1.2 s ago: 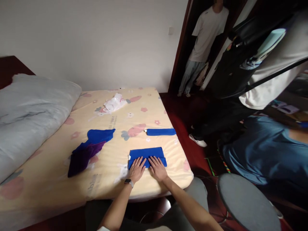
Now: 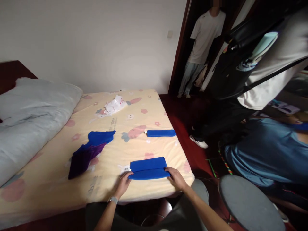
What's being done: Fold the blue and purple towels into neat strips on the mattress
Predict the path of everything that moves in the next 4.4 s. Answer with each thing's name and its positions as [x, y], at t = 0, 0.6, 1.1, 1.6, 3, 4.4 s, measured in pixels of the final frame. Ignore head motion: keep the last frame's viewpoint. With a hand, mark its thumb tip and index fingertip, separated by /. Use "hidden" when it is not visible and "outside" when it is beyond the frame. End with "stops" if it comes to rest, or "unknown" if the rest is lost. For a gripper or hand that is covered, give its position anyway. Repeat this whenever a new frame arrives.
blue towel: [148, 169] [148, 164] [148, 163] [147, 162] [149, 162] [150, 165]
left hand: [130, 178]/[134, 173] [131, 165]/[131, 161] [147, 170]/[149, 160] [132, 168]/[136, 160] [148, 170]/[148, 164] [149, 175]/[146, 166]
right hand: [169, 176]/[165, 170] [164, 160]/[165, 161] [152, 170]/[148, 161] [162, 165]/[157, 156] [150, 160]/[148, 152] [150, 169]/[147, 154]

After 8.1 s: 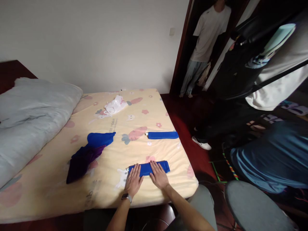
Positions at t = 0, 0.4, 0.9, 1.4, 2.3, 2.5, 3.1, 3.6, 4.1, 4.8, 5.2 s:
blue towel: [148, 169] [150, 168] [149, 167] [161, 150] [165, 141] stops
purple towel: [84, 161] [84, 161] [84, 161] [84, 161] [84, 161] [84, 161] [90, 155] [107, 150] [143, 168] [147, 165] [137, 137]
left hand: [143, 175]/[141, 164] [136, 176]/[136, 166] [133, 173]/[135, 168] [145, 147]/[143, 147] [138, 172]/[140, 164] [109, 178]/[110, 172] [92, 153]/[90, 154] [118, 162]/[122, 160] [139, 180]/[133, 179] [108, 157]/[110, 156] [76, 135]/[80, 133]
right hand: [151, 172]/[150, 162] [165, 174]/[165, 162] [167, 167]/[163, 162] [178, 148]/[177, 151] [193, 165]/[191, 165] unknown

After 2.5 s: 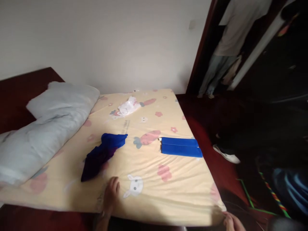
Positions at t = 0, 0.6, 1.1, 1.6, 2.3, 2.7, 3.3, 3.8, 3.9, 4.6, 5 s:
purple towel: [98, 160] [102, 158] [117, 157] [155, 183] [161, 180] [150, 146] [153, 177] [154, 188] stops
left hand: [119, 184]/[120, 178] [103, 156]/[102, 156] [128, 174]/[132, 171] [151, 198]/[144, 196] [117, 165]/[120, 164] [88, 139]/[91, 137] [109, 200]/[114, 196] [98, 218]/[105, 214] [98, 216]/[104, 213] [111, 162]/[111, 160] [113, 157]/[111, 155]

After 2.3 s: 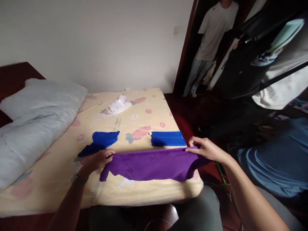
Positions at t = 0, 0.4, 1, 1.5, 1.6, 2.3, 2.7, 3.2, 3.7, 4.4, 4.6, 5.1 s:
purple towel: [152, 164] [142, 137] [145, 168] [146, 176] [145, 178] [146, 175] [147, 176] [146, 179] [144, 178] [138, 177] [133, 180] [125, 190]
left hand: [113, 156]/[115, 155] [83, 134]/[86, 132] [104, 192]/[109, 188] [94, 210]/[101, 205] [95, 208]/[100, 205] [105, 158]/[105, 156] [106, 153]/[105, 152] [144, 170]/[145, 164] [202, 197]/[207, 195] [146, 191]/[145, 186] [122, 197]/[123, 201] [93, 211]/[96, 214]
right hand: [187, 150]/[191, 149] [187, 123]/[192, 122] [193, 187]/[186, 184] [201, 197]/[197, 198] [196, 183]/[193, 185] [182, 146]/[183, 148] [183, 145]/[183, 147] [182, 147]/[184, 148] [183, 146]/[183, 147] [157, 142]/[154, 142] [137, 145]/[134, 146] [107, 154]/[106, 155]

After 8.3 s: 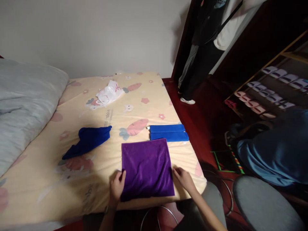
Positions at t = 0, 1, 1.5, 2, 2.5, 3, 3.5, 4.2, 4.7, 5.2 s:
purple towel: [147, 169] [151, 181] [151, 178] [150, 179] [149, 178] [150, 180] [151, 183] [150, 177] [143, 148] [148, 155]
left hand: [125, 171]/[124, 175] [123, 212]/[121, 212] [125, 188]/[123, 195] [123, 181]/[124, 185] [123, 178]/[122, 183] [125, 206]/[123, 209] [122, 212]/[121, 210] [118, 205]/[119, 198] [97, 136]/[99, 133] [102, 172]/[104, 171]
right hand: [171, 168]/[172, 171] [186, 206]/[185, 206] [183, 198]/[185, 202] [183, 198]/[185, 201] [183, 198]/[184, 201] [185, 202]/[187, 204] [188, 202]/[189, 201] [188, 193]/[184, 188] [193, 130]/[184, 131] [197, 159]/[188, 157]

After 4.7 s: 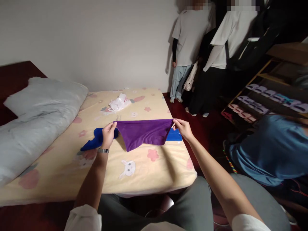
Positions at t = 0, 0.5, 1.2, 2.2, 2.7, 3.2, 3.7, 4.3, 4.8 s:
purple towel: [144, 132] [148, 140] [151, 162] [152, 167] [151, 167] [152, 163] [151, 161] [145, 132] [149, 153]
left hand: [116, 123]/[117, 123] [117, 149]/[117, 151] [126, 181]/[126, 179] [131, 183]/[130, 183] [132, 191]/[136, 183] [129, 179]/[130, 176] [128, 165]/[129, 164] [118, 119]/[119, 118] [124, 165]/[125, 162]
right hand: [174, 120]/[171, 123] [179, 141]/[175, 143] [180, 175]/[177, 179] [177, 176]/[176, 175] [175, 185]/[171, 176] [176, 174]/[173, 173] [176, 164]/[174, 163] unknown

